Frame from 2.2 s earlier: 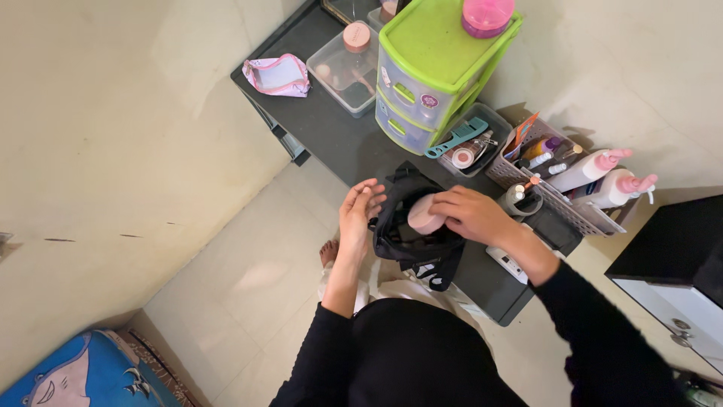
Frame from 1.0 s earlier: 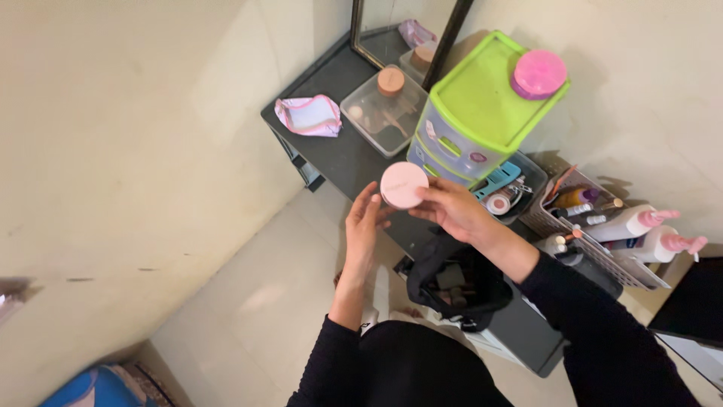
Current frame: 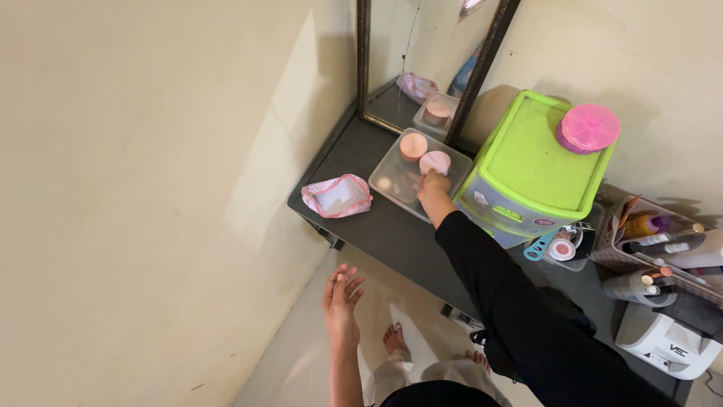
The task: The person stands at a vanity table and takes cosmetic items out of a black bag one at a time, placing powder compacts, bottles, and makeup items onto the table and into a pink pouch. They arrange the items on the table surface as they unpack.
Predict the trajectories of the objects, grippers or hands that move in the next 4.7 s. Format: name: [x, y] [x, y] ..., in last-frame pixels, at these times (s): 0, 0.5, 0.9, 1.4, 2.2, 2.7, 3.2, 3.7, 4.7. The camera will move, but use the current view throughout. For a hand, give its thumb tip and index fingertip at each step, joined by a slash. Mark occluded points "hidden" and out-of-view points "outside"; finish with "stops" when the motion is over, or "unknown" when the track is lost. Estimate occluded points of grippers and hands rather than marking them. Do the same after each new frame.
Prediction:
gray rectangular compact: hidden hidden hidden hidden hidden [587, 368] [544, 322] [416, 208] [397, 172]
left hand: [340, 276]/[345, 266] [363, 271]/[369, 260] [430, 289]/[434, 276] [491, 324]/[492, 310] [476, 331]/[476, 316] [484, 325]/[483, 308] [473, 311]/[477, 294] [396, 302]/[399, 287] [374, 302]/[377, 290]
right hand: [430, 164]/[432, 165] [409, 180]/[410, 178] [476, 254]/[459, 258] [533, 340]/[524, 327] [513, 327]/[493, 305] [556, 335]/[541, 325] [524, 290]/[506, 282] [407, 194]/[407, 197] [392, 183]/[391, 182]

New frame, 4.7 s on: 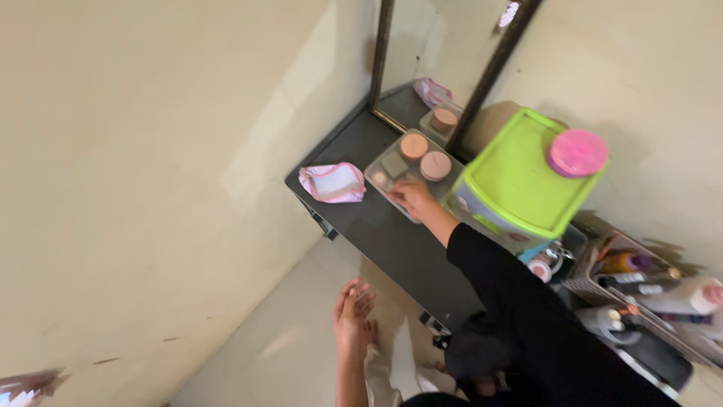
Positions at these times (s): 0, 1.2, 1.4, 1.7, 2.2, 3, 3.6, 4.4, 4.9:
small yellow bottle: hidden hidden hidden hidden [509, 330] [570, 199] stops
black fabric bag: [483, 356] [480, 335] [480, 320] [473, 308] [498, 328] [496, 336] [495, 328] [481, 331] [484, 338]
left hand: [352, 291]/[357, 280] [471, 315]/[477, 309] [479, 292]/[485, 286] [474, 281]/[481, 274] [492, 282]/[487, 271] [487, 282]/[483, 273] [469, 296]/[470, 285] [453, 333]/[451, 319] [458, 329]/[457, 317]
right hand: [393, 182]/[392, 181] [482, 322]/[478, 304] [481, 303]/[478, 286] [459, 286]/[458, 284] [503, 329]/[497, 308] [548, 200]/[560, 180] [523, 299]/[514, 293] [444, 308]/[445, 289] [498, 327]/[492, 304]

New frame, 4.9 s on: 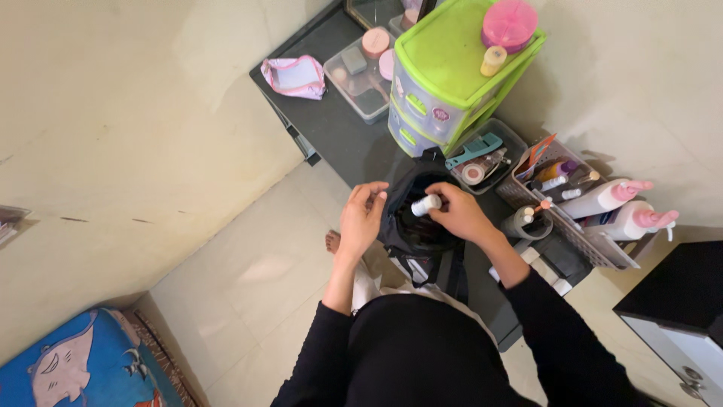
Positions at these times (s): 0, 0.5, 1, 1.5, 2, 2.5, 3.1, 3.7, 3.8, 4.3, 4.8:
small white bottle: [426, 205] [453, 117] [425, 47] [415, 33] stops
small round black jar: hidden hidden hidden hidden hidden hidden [411, 176] [360, 99] [357, 97] [451, 96] [484, 132]
left hand: [383, 195]/[385, 186] [380, 201]/[384, 192] [369, 202]/[372, 194] [368, 198]/[371, 191] [372, 193]/[376, 184] [377, 200]/[381, 191] [374, 188]/[375, 178] [344, 167]/[345, 161] [345, 167]/[346, 161] [384, 164]/[387, 157] [403, 170]/[405, 163]
right hand: [430, 210]/[429, 191] [457, 122]/[467, 87] [423, 56]/[436, 14] [430, 61]/[439, 23] [425, 201]/[419, 189] [408, 209]/[410, 207] [410, 192]/[404, 177] [363, 97]/[362, 101] [362, 96]/[360, 101] [472, 100]/[458, 97] [487, 133]/[500, 131]

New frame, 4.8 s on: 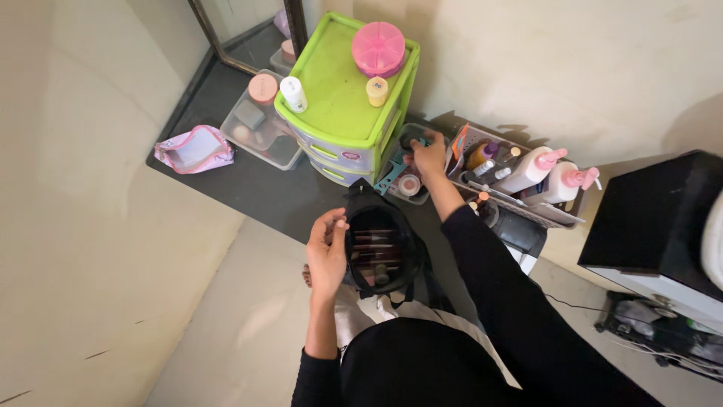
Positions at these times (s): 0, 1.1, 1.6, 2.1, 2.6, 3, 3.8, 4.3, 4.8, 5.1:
small pink-lidded jar: hidden hidden hidden hidden hidden hidden [257, 153] [246, 131] [227, 126] [227, 126]
black fabric bag: [382, 246] [377, 241] [381, 256] [379, 249] [377, 251] [381, 250] [387, 265] stops
left hand: [342, 222]/[342, 212] [365, 268]/[362, 265] [356, 292]/[354, 264] [353, 288]/[344, 258] [352, 291]/[336, 255] [349, 288]/[335, 253] [367, 281]/[359, 249] [380, 279]/[381, 243] [350, 272]/[342, 239] [348, 280]/[342, 244]
right hand: [413, 141]/[425, 134] [391, 287]/[387, 289] [399, 278]/[385, 276] [366, 275]/[364, 269] [370, 276]/[363, 262] [377, 278]/[368, 271] [266, 164]/[261, 139] [258, 136]/[247, 120] [280, 201]/[266, 184] [360, 257]/[359, 252]

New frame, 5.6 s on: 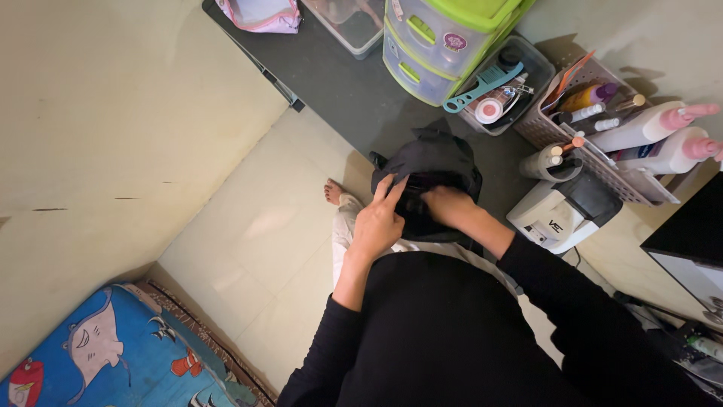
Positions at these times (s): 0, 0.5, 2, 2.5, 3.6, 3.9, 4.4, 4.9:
black fabric bag: [427, 187] [431, 184] [437, 187] [432, 186] [348, 87] [334, 75] [323, 65] [311, 76]
lip gloss tube with maroon cap: hidden hidden hidden hidden [357, 112] [346, 67] outside [307, 43]
left hand: [393, 218]/[405, 177] [395, 212]/[404, 171] [400, 207]/[401, 166] [402, 206]/[400, 163] [301, 90]/[301, 60] [297, 77]/[294, 46] [300, 77]/[293, 40] [298, 87]/[293, 47]
right hand: [433, 205]/[425, 201] [420, 210]/[416, 205] [454, 178]/[444, 179] [430, 198]/[431, 198] [354, 112]/[359, 109] [359, 77]/[353, 77] outside [312, 44]/[318, 36]

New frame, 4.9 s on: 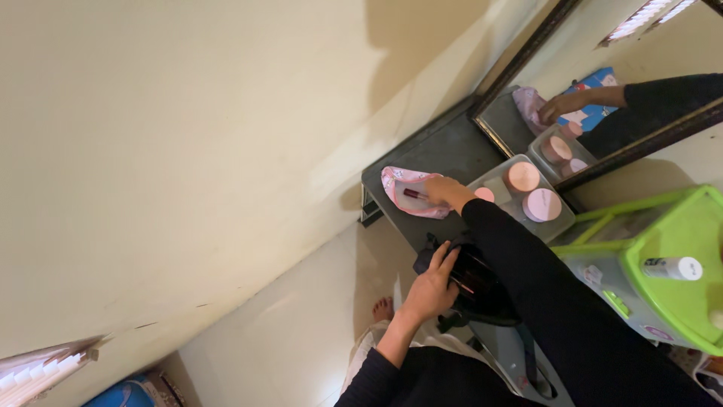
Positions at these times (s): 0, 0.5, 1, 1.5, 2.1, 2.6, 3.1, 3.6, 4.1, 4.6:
black fabric bag: [472, 283] [479, 280] [482, 269] [480, 273] [480, 273] [481, 279] [477, 275] [471, 283] [476, 281] [482, 278]
lip gloss tube with maroon cap: hidden hidden hidden hidden hidden [503, 254] [429, 186] [419, 193] stops
right hand: [426, 200]/[429, 192] [437, 200]/[435, 200] [467, 269]/[467, 261] [466, 251]/[466, 245] [459, 266]/[459, 258] [515, 257]/[498, 254] [444, 189]/[445, 179] [421, 191]/[428, 187] [449, 208]/[446, 204] [465, 273]/[466, 269]

